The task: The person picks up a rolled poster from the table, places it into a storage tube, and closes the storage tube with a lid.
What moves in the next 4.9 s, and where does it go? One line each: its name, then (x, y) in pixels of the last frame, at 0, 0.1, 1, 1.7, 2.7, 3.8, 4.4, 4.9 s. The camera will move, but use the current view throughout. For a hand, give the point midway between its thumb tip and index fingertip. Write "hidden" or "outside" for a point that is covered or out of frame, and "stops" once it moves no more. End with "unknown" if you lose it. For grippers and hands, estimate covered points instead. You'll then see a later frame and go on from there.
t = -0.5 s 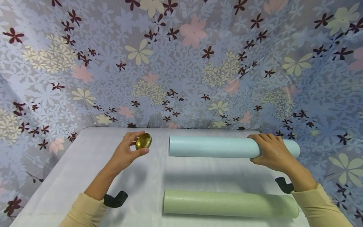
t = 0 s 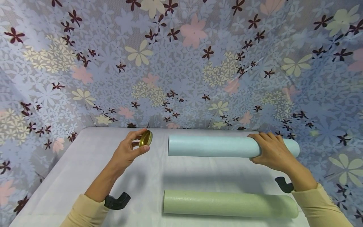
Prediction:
gold metal lid: (146, 139) (146, 139) (157, 140) (166, 142) (166, 140) (167, 139) (170, 139) (171, 141)
left hand: (153, 138) (154, 137) (162, 138) (170, 140) (172, 139) (174, 138) stops

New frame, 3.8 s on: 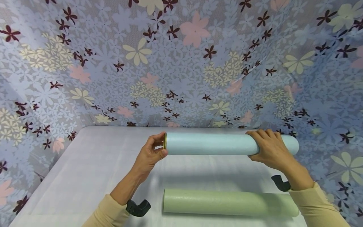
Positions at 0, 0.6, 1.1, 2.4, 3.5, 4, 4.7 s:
light blue storage tube: (232, 144) (232, 147) (235, 146) (233, 149) (225, 165) (224, 172) (223, 174)
left hand: (172, 141) (175, 140) (173, 141) (172, 140) (187, 162) (188, 168) (187, 170)
right hand: (251, 145) (249, 148) (253, 146) (250, 150) (239, 164) (239, 174) (239, 175)

